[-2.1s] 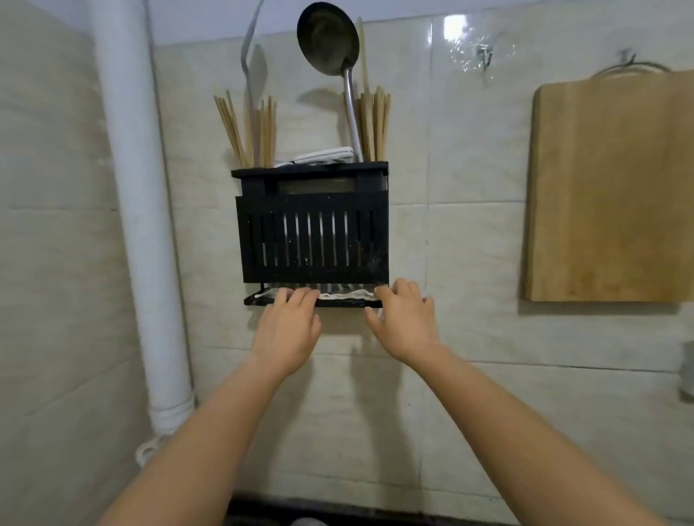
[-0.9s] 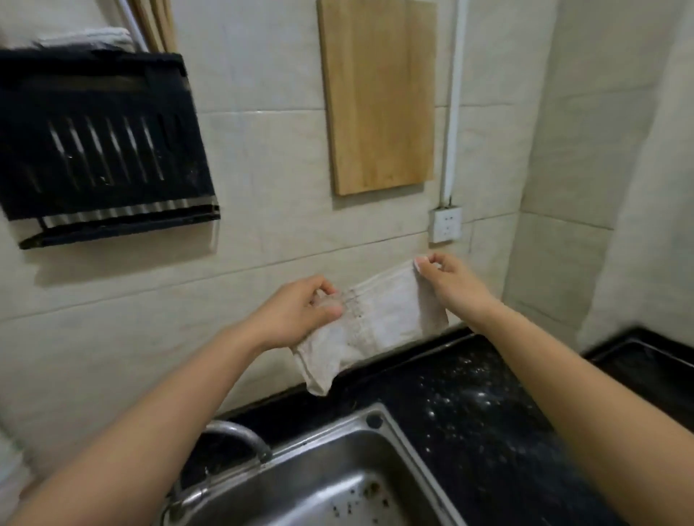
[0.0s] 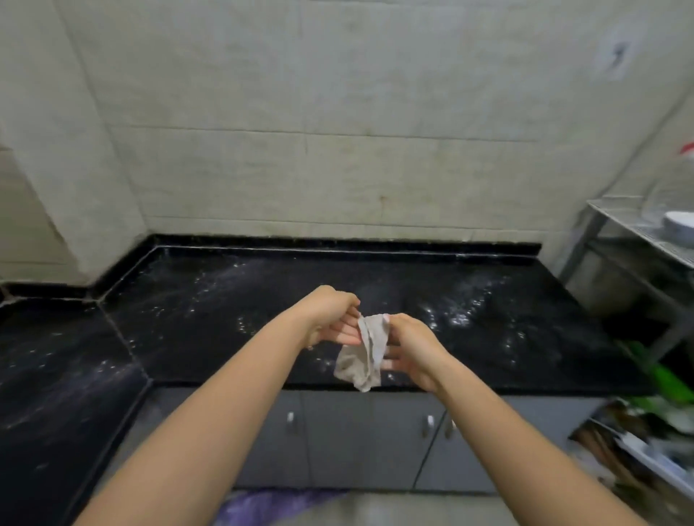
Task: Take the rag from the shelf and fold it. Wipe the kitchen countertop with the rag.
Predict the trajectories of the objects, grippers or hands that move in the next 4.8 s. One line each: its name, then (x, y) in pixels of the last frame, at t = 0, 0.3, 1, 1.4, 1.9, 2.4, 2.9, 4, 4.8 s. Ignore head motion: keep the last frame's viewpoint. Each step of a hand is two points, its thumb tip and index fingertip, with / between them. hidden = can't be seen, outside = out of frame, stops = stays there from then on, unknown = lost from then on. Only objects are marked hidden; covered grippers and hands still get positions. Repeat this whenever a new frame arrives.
off-white rag: (363, 352) (491, 346) (551, 306) (552, 276) (550, 283) (543, 275) (535, 294) (535, 266) (484, 264)
left hand: (355, 303)/(360, 319) (492, 304)/(495, 309) (539, 302)/(535, 307) (509, 288)/(508, 288) (456, 288)/(436, 280) stops
right hand: (384, 318)/(368, 325) (516, 312)/(493, 324) (563, 300)/(559, 295) (555, 268)/(550, 267) (552, 280)/(548, 276) (531, 272)/(534, 267) (532, 297)/(520, 290) (525, 263)/(530, 259) (479, 265)/(471, 259)

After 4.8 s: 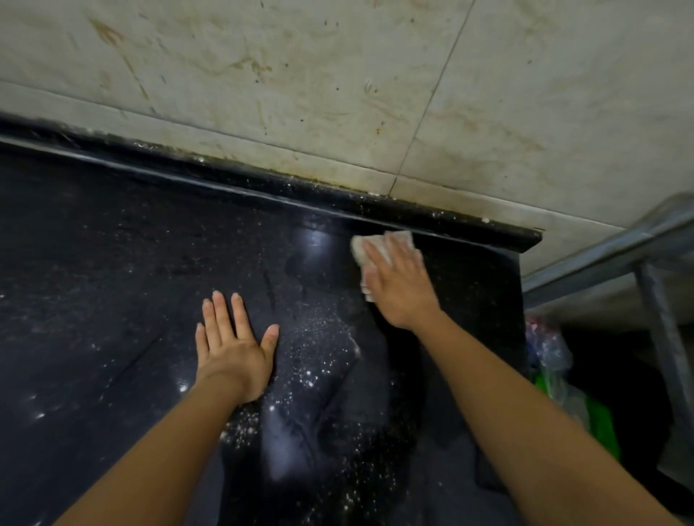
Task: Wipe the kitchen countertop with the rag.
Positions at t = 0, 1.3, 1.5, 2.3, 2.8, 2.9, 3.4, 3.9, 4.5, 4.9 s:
off-white rag: (384, 261) (503, 430) outside outside outside outside (484, 429) outside (448, 375) outside
left hand: (275, 322)/(232, 294) outside/(205, 469) outside/(199, 495) outside/(200, 503) outside/(201, 504) outside/(199, 506) outside/(199, 503) outside/(200, 504) outside/(198, 504) outside/(198, 505)
right hand: (369, 265)/(367, 238) (491, 448)/(481, 389) outside/(492, 468) outside/(502, 489) outside outside (455, 432)/(469, 391) outside (420, 383)/(428, 345) outside

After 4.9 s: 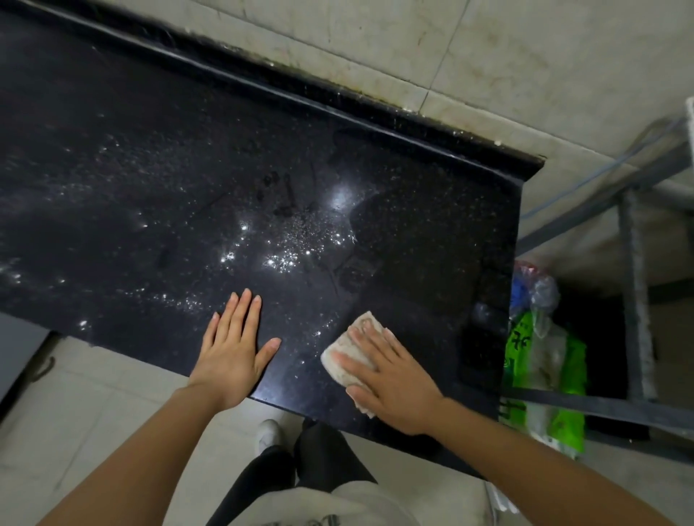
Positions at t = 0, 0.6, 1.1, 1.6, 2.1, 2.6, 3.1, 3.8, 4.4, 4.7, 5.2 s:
off-white rag: (358, 355) (383, 247) (364, 267) (384, 199) (335, 262) (360, 259) (406, 405) (238, 366) (297, 281) (223, 339) (309, 233)
left hand: (276, 337)/(253, 294) (273, 335)/(253, 292) (271, 333)/(251, 291) (271, 333)/(251, 299) (273, 333)/(252, 297) (271, 334)/(250, 291) (261, 347)/(244, 299) (154, 344)/(128, 300) (160, 341)/(126, 297) (161, 339)/(126, 296) (147, 340)/(126, 297)
right hand: (353, 384)/(337, 351) (362, 252)/(367, 226) (359, 281)/(349, 256) (363, 203)/(366, 183) (335, 280)/(319, 254) (343, 268)/(342, 239) (380, 399)/(407, 373) (219, 389)/(230, 344) (270, 280)/(289, 252) (200, 365)/(205, 327) (288, 235)/(299, 212)

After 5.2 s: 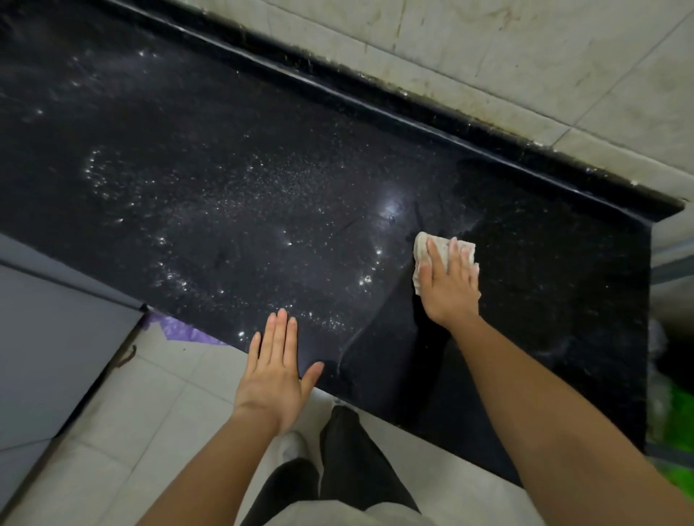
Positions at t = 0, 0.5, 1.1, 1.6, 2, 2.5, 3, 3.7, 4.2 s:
off-white rag: (445, 262) (355, 348) (385, 259) (420, 263) (502, 219) (408, 251) (474, 182) (395, 225) (408, 196)
left hand: (317, 359)/(286, 314) (316, 361)/(285, 315) (317, 354)/(285, 335) (332, 248)/(298, 214) (338, 248)/(305, 215) (340, 248)/(308, 216) (339, 246)/(308, 215) (342, 241)/(307, 214) (327, 213)/(311, 185)
right hand: (425, 263)/(432, 240) (352, 374)/(332, 339) (361, 266)/(366, 237) (410, 275)/(403, 247) (481, 214)/(494, 201) (402, 264)/(390, 238) (453, 180)/(465, 163) (392, 238)/(379, 217) (391, 193)/(401, 176)

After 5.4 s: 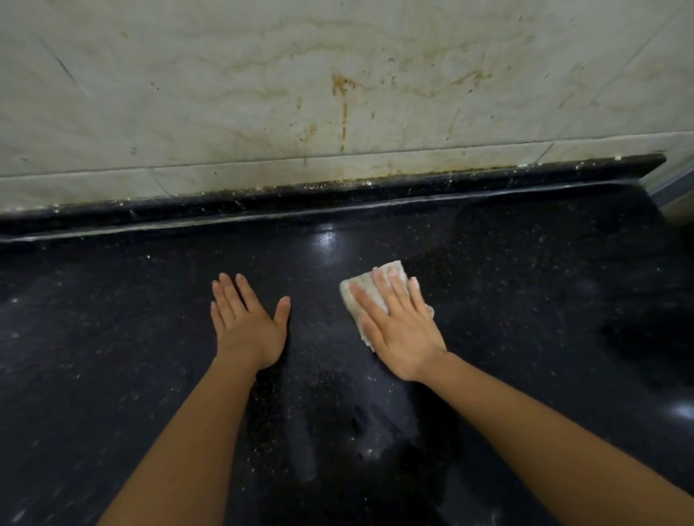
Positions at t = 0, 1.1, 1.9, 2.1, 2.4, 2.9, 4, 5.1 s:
off-white rag: (381, 298) (381, 268) (416, 228) (394, 242) (503, 225) (317, 237) (366, 257) (311, 302)
left hand: (287, 297)/(238, 275) (290, 294)/(241, 274) (287, 292)/(238, 273) (287, 293)/(239, 273) (287, 293)/(238, 272) (286, 290)/(236, 271) (285, 294)/(235, 273) (204, 358)/(148, 345)
right hand: (364, 314)/(358, 280) (370, 286)/(354, 259) (395, 233)/(405, 207) (388, 254)/(378, 225) (473, 223)/(491, 206) (293, 250)/(292, 218) (352, 271)/(339, 245) (300, 322)/(281, 294)

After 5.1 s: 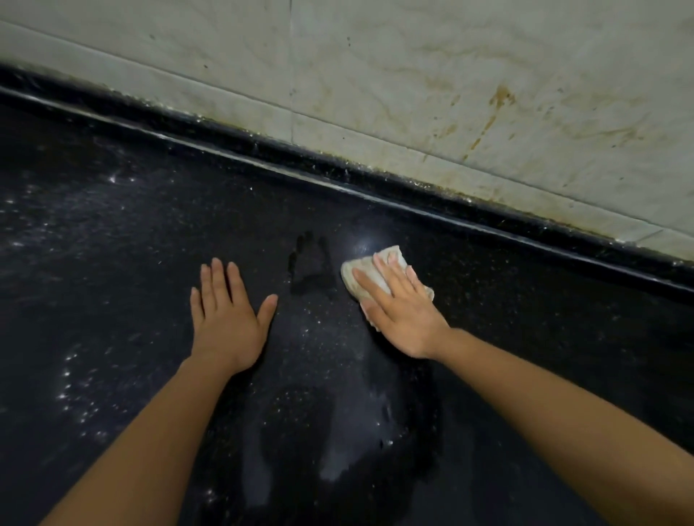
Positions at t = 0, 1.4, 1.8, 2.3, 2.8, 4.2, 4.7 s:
off-white rag: (382, 283) (333, 295) (324, 218) (343, 374) (470, 407) (446, 447) outside
left hand: (271, 292)/(227, 261) (269, 289)/(221, 256) (267, 289)/(220, 257) (267, 307)/(223, 272) outside outside outside
right hand: (365, 297)/(357, 266) (326, 322)/(304, 295) (300, 226)/(300, 202) (336, 414)/(312, 376) (450, 424)/(437, 380) (426, 474)/(409, 424) outside

